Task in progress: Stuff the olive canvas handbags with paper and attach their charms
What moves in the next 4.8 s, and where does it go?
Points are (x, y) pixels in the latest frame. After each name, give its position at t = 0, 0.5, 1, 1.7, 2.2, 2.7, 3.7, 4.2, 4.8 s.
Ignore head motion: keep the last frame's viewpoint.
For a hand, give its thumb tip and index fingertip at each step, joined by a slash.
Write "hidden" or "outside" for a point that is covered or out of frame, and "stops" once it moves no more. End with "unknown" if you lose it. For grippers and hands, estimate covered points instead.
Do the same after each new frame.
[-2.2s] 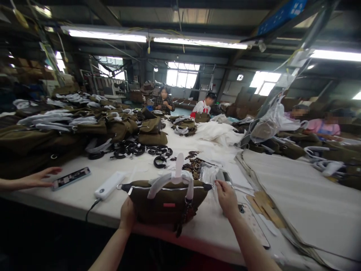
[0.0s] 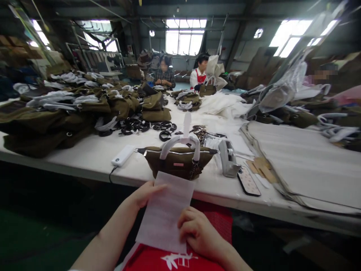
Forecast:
olive canvas handbag: (178, 163) (178, 163) (178, 163) (178, 163) (178, 163) (178, 163) (178, 163) (178, 163) (170, 162)
white foam wrapping sheet: (166, 212) (158, 192) (174, 196) (192, 193) (195, 198) (195, 195) (190, 193) (184, 193) (172, 211)
dark metal bag charm: (194, 172) (193, 171) (198, 175) (201, 175) (202, 176) (203, 179) (189, 191) (181, 200) hidden
left hand: (164, 185)/(169, 186) (155, 180)/(156, 179) (173, 180)/(176, 177) (193, 166)/(197, 169) (196, 164)/(196, 168) (204, 169)/(199, 167) (196, 170)/(195, 172) (194, 173)/(193, 170) (184, 178)/(183, 175)
right hand: (190, 234)/(182, 243) (189, 173)/(204, 164) (197, 174)/(199, 169) (200, 177)/(201, 169) (202, 179)/(203, 170) (200, 186)/(204, 171) (195, 174)/(192, 174) (195, 169)/(197, 175) (183, 170)/(188, 178)

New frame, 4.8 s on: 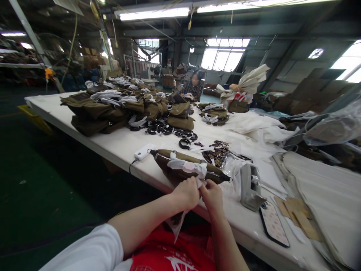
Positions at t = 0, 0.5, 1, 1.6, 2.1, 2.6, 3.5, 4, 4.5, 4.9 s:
olive canvas handbag: (187, 169) (185, 168) (187, 163) (187, 164) (188, 164) (188, 162) (186, 161) (186, 161) (186, 160) (188, 161)
white foam wrapping sheet: (179, 218) (165, 222) (177, 203) (182, 196) (181, 197) (183, 196) (181, 192) (180, 193) (179, 195) (190, 186)
left hand: (198, 189)/(197, 186) (197, 195)/(195, 193) (201, 180)/(198, 186) (202, 178)/(198, 181) (202, 178)/(199, 181) (202, 178)/(198, 180) (198, 174)/(197, 180) (199, 171)/(197, 181) (197, 168)/(199, 182) (192, 192)/(187, 182)
right hand: (198, 181)/(202, 191) (196, 183)/(198, 194) (199, 173)/(198, 186) (271, 193)/(266, 198) (266, 196)/(264, 199) (247, 193)/(245, 197) (198, 175)/(200, 183) (199, 181)/(196, 183) (199, 176)/(198, 182) (200, 168)/(200, 172)

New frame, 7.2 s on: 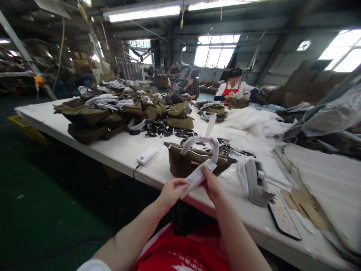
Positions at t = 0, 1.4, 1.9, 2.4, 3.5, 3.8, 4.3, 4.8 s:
white foam wrapping sheet: (197, 178) (201, 181) (201, 179) (201, 179) (203, 179) (203, 179) (204, 181) (204, 185)
left hand: (190, 185)/(188, 183) (200, 193)/(196, 194) (198, 191)/(195, 192) (196, 192)/(194, 192) (195, 187)/(195, 185) (195, 189)/(195, 186) (195, 189)/(197, 186) (179, 165)/(162, 152)
right hand: (203, 166)/(198, 169) (278, 190)/(273, 192) (274, 202)/(275, 211) (225, 192)/(226, 196) (197, 195)/(196, 197) (195, 193)/(195, 195) (193, 191)/(192, 189) (219, 186)/(219, 181)

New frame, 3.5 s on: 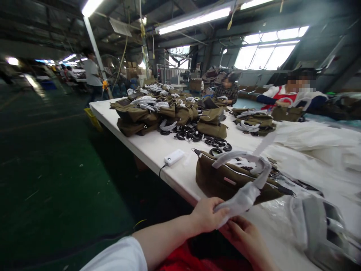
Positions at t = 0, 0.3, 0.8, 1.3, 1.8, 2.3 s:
white foam wrapping sheet: (238, 203) (239, 203) (239, 206) (239, 210) stops
left hand: (228, 210)/(227, 207) (229, 213)/(228, 208) (228, 212)/(229, 209) (210, 178)/(193, 159) (211, 184)/(203, 168) (211, 188)/(204, 172)
right hand: (228, 219)/(226, 222) (225, 216)/(225, 219) (223, 212)/(221, 210) (262, 220)/(260, 212) (273, 226)/(269, 220) (289, 215)/(305, 211)

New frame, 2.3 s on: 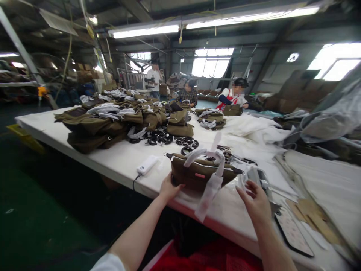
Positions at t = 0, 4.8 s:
olive canvas handbag: (202, 175) (194, 179)
brown paper piece: (307, 209) (321, 211)
right hand: (237, 187)/(246, 180) (319, 222)/(327, 231)

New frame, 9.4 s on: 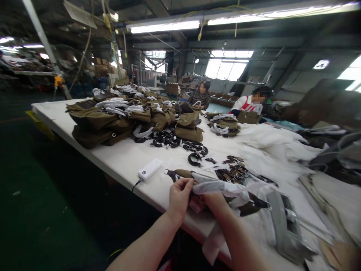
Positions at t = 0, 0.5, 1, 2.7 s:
olive canvas handbag: (217, 194) (208, 194) (211, 196) (210, 204)
right hand: (195, 190)/(195, 191) (197, 188)/(201, 196) (199, 186)/(200, 194) (262, 227)/(250, 211)

